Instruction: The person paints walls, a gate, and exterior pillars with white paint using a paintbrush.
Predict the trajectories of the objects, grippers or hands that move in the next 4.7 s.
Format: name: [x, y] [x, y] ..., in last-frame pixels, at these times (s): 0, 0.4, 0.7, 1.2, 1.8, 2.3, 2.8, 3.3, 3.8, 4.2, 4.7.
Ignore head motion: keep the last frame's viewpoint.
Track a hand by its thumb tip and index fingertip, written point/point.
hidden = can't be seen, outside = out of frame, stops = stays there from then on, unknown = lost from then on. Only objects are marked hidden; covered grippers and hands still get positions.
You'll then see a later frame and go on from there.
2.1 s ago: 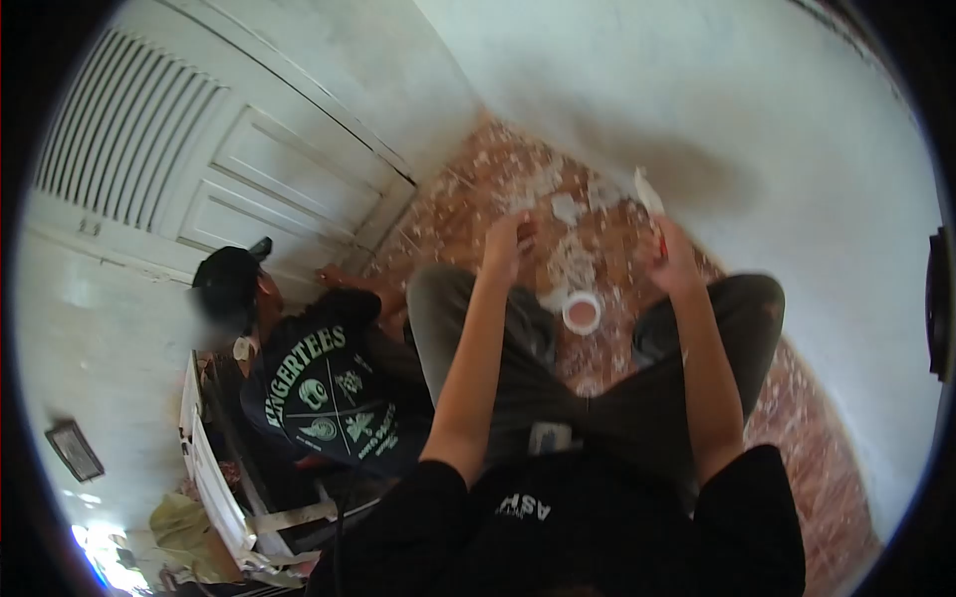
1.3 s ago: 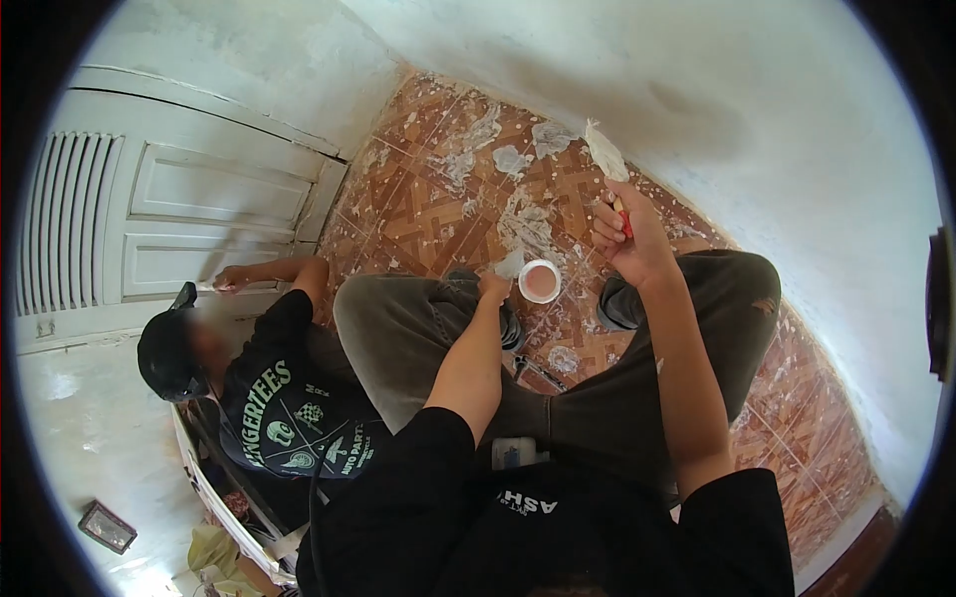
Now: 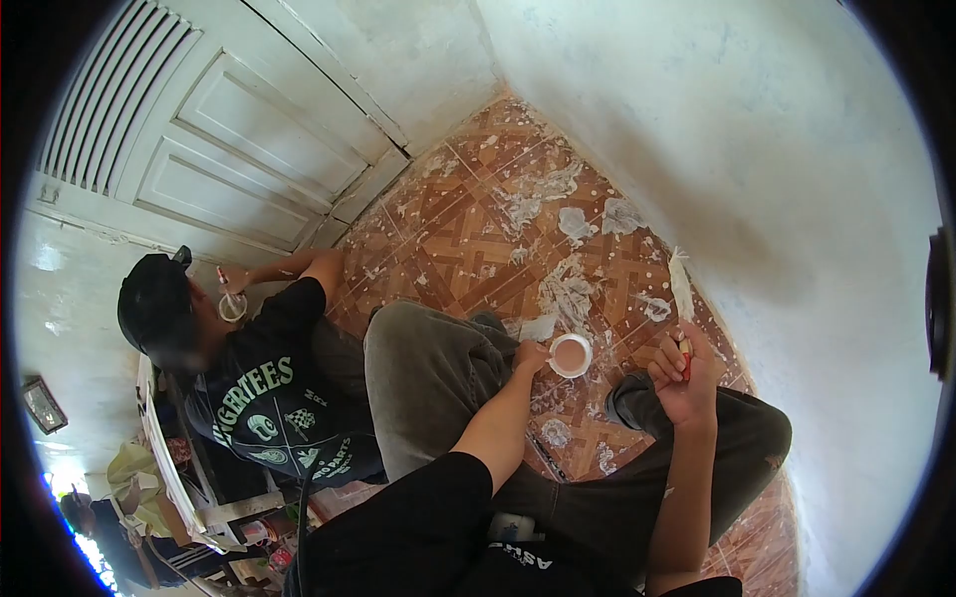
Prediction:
paintbrush with red-tipped handle: [684, 306] [685, 312] [664, 305] [611, 261] outside hidden hidden hidden hidden hidden hidden
small plastic paint cup: [569, 355] [573, 354] [567, 345] [553, 255] outside outside hidden hidden hidden hidden hidden
left hand: [552, 355]/[546, 355] [555, 349]/[546, 346] [552, 346]/[544, 344] [530, 262]/[524, 265] outside outside unknown
right hand: [686, 321]/[682, 338] [688, 326]/[683, 343] [668, 325]/[662, 337] [629, 281]/[618, 306] outside unknown

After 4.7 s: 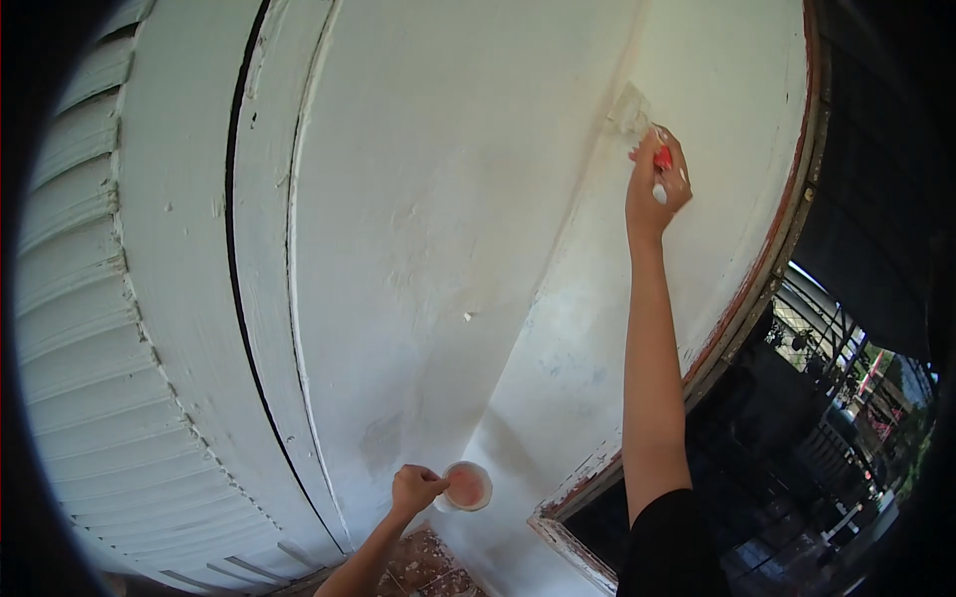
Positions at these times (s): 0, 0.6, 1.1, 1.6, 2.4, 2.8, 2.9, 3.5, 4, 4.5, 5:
paintbrush with red-tipped handle: [642, 127] [625, 169] [563, 234] [634, 168] [545, 291] [622, 176] [653, 84] [516, 367] [590, 212] [587, 273] [583, 200]
small plastic paint cup: [466, 487] [407, 524] [393, 540] [399, 538] [379, 541] [394, 552] [393, 554] [380, 560] [402, 558] [382, 553] [399, 551]
left hand: [445, 481]/[438, 483] [387, 522]/[379, 523] [371, 536]/[364, 540] [378, 540]/[370, 539] [357, 542]/[350, 543] [372, 549]/[363, 549] [371, 553]/[362, 552] [357, 559]/[348, 560] [377, 560]/[368, 558] [363, 551]/[353, 552] [378, 551]/[370, 552]
right hand: [655, 143]/[654, 138] [632, 185]/[636, 180] [556, 262]/[560, 254] [648, 186]/[648, 181] [539, 316]/[543, 313] [625, 198]/[625, 205] [646, 100]/[648, 104] [514, 393]/[518, 383] [576, 249]/[587, 230] [573, 304]/[590, 285] [561, 244]/[573, 217]

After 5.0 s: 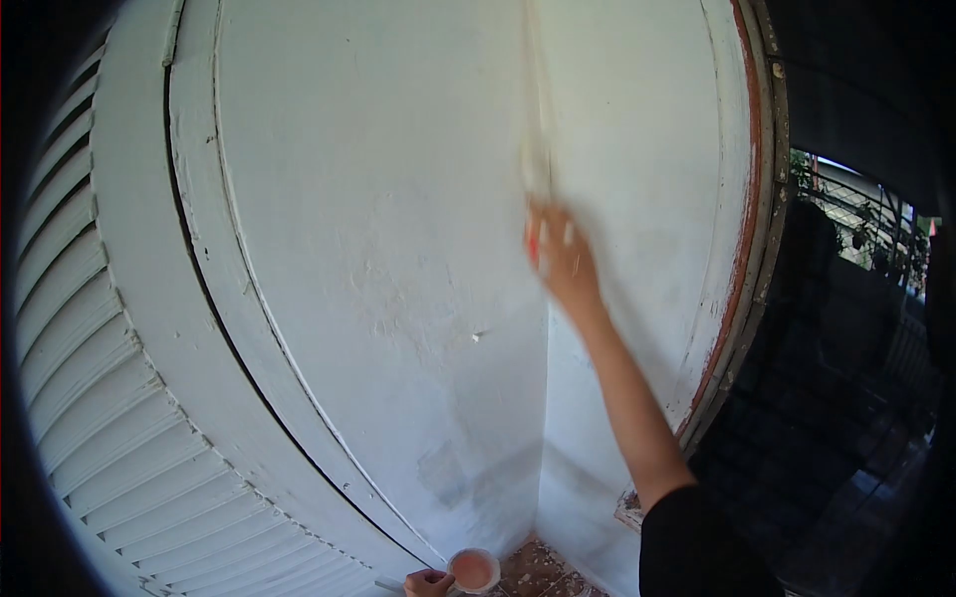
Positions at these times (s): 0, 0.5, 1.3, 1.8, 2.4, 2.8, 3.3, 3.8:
paintbrush with red-tipped handle: [536, 187] [566, 278] [547, 391] [540, 240] [557, 307] [552, 365] [561, 349] [577, 374]
small plastic paint cup: [474, 570] [482, 563] [463, 574] [466, 580] [453, 583] [470, 574] [466, 578] [475, 574]
left hand: [452, 574]/[446, 575] [461, 567]/[451, 567] [439, 580]/[432, 581] [441, 586]/[436, 587] [429, 589]/[423, 589] [445, 580]/[438, 581] [443, 585]/[435, 586] [453, 579]/[445, 579]
right hand: [532, 240]/[532, 209] [574, 321]/[577, 297] [554, 410]/[554, 403] [541, 290]/[545, 259] [557, 339]/[558, 312] [551, 403]/[555, 376] [562, 384]/[563, 361] [578, 395]/[581, 369]

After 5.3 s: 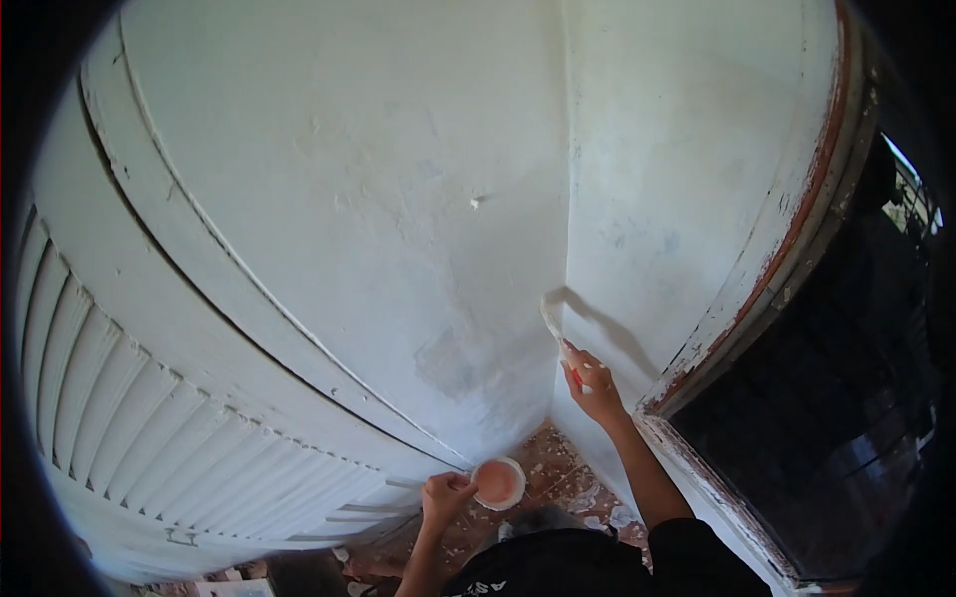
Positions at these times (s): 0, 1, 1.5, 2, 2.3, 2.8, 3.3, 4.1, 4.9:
paintbrush with red-tipped handle: [560, 340] [579, 263] [618, 237] [624, 24] [572, 195] [595, 285] [571, 333] [576, 311] [567, 334]
small plastic paint cup: [497, 484] [499, 483] [493, 485] [496, 484] [502, 481] [489, 474] [472, 489] [484, 486] [484, 487]
left hand: [474, 484]/[465, 483] [475, 485]/[465, 484] [469, 490]/[461, 488] [472, 486]/[463, 484] [478, 482]/[469, 481] [469, 477]/[458, 477] [451, 495]/[444, 496] [462, 491]/[455, 492] [463, 492]/[456, 494]
right hand: [568, 363]/[569, 338] [588, 291]/[591, 267] [624, 292]/[630, 260] [627, 70]/[641, 33] [578, 233]/[582, 213] [597, 314]/[602, 292] [573, 365]/[575, 342] [581, 321]/[583, 303] [570, 335]/[573, 328]

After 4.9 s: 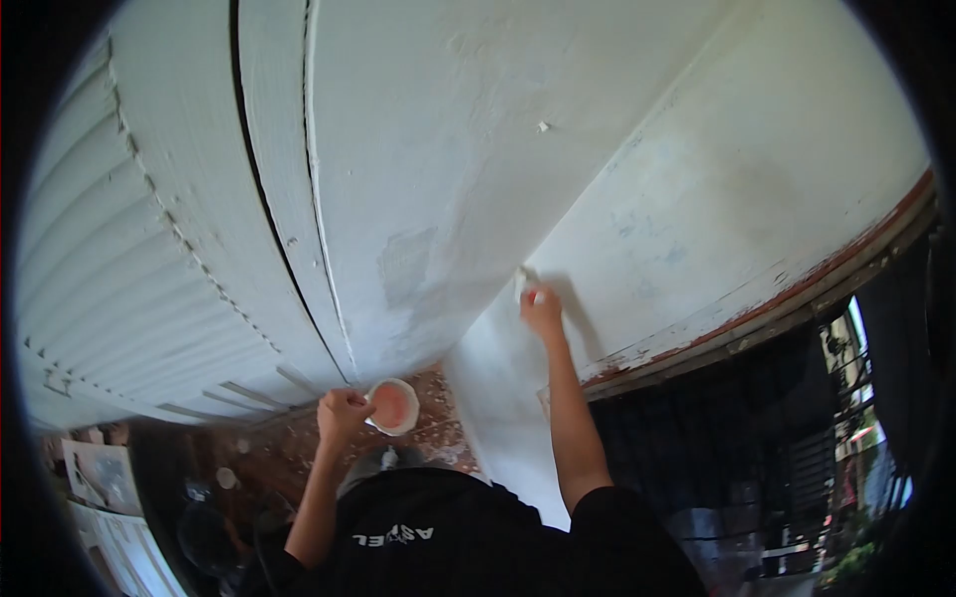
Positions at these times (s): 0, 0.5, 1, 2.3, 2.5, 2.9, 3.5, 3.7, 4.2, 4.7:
paintbrush with red-tipped handle: [524, 288] [761, 24] [523, 283] [506, 298] [484, 346] [490, 359] [460, 383] [420, 367] [370, 377] [349, 221]
small plastic paint cup: [391, 406] [392, 412] [376, 407] [337, 435] [338, 438] [343, 418] [356, 423] [339, 429] [336, 467] [341, 455]
left hand: [369, 405]/[360, 405] [369, 411]/[360, 412] [354, 408]/[345, 408] [313, 441]/[309, 442] [311, 443]/[307, 444] [319, 424]/[312, 420] [339, 419]/[328, 421] [325, 431]/[315, 436] [320, 472]/[317, 483] [324, 464]/[313, 465]
right hand: [527, 290]/[531, 286] [744, 39]/[744, 38] [522, 285]/[531, 283] [494, 324]/[509, 306] [480, 351]/[485, 341] [498, 362]/[493, 369] [495, 386]/[476, 390] [450, 352]/[435, 365] [359, 354]/[383, 369] [334, 126]/[368, 163]

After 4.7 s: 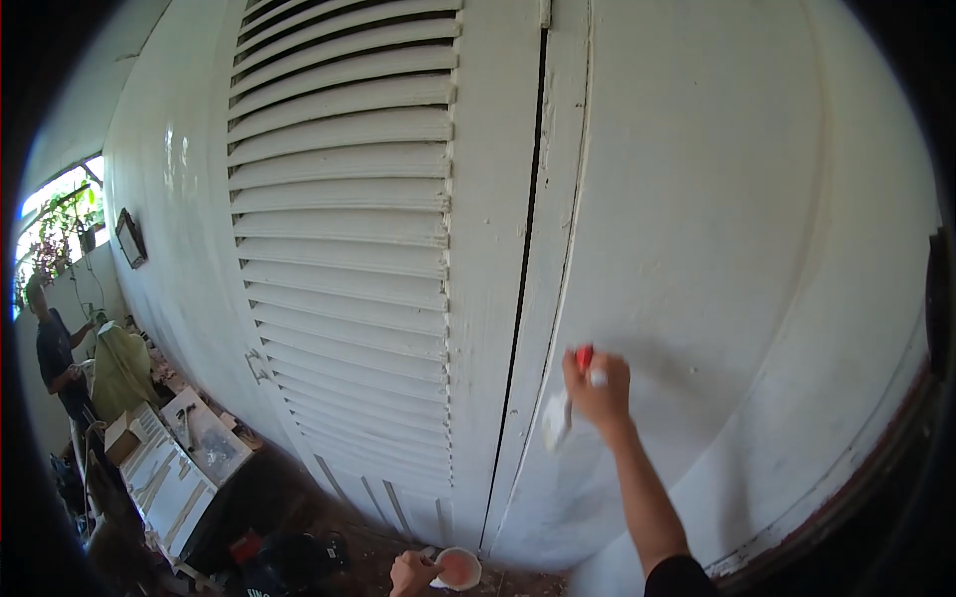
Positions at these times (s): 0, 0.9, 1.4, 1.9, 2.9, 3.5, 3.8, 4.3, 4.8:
paintbrush with red-tipped handle: [565, 403] [525, 406] [490, 334] [466, 315] [482, 415] [458, 171] [491, 330] [482, 572] outside
small plastic paint cup: [456, 569] [396, 593] outside outside outside outside outside outside outside
left hand: [438, 566]/[427, 563] [379, 589]/[372, 590] [367, 596]/[360, 595] outside/[347, 596] outside/[350, 595] [367, 596]/[361, 593] outside/[359, 595] outside outside
right hand: [570, 353]/[582, 376] [526, 423]/[529, 440] [492, 290]/[508, 314] [459, 352]/[464, 350] [486, 450]/[484, 449] [484, 199]/[474, 187] [498, 366]/[482, 359] [482, 568]/[490, 569] outside

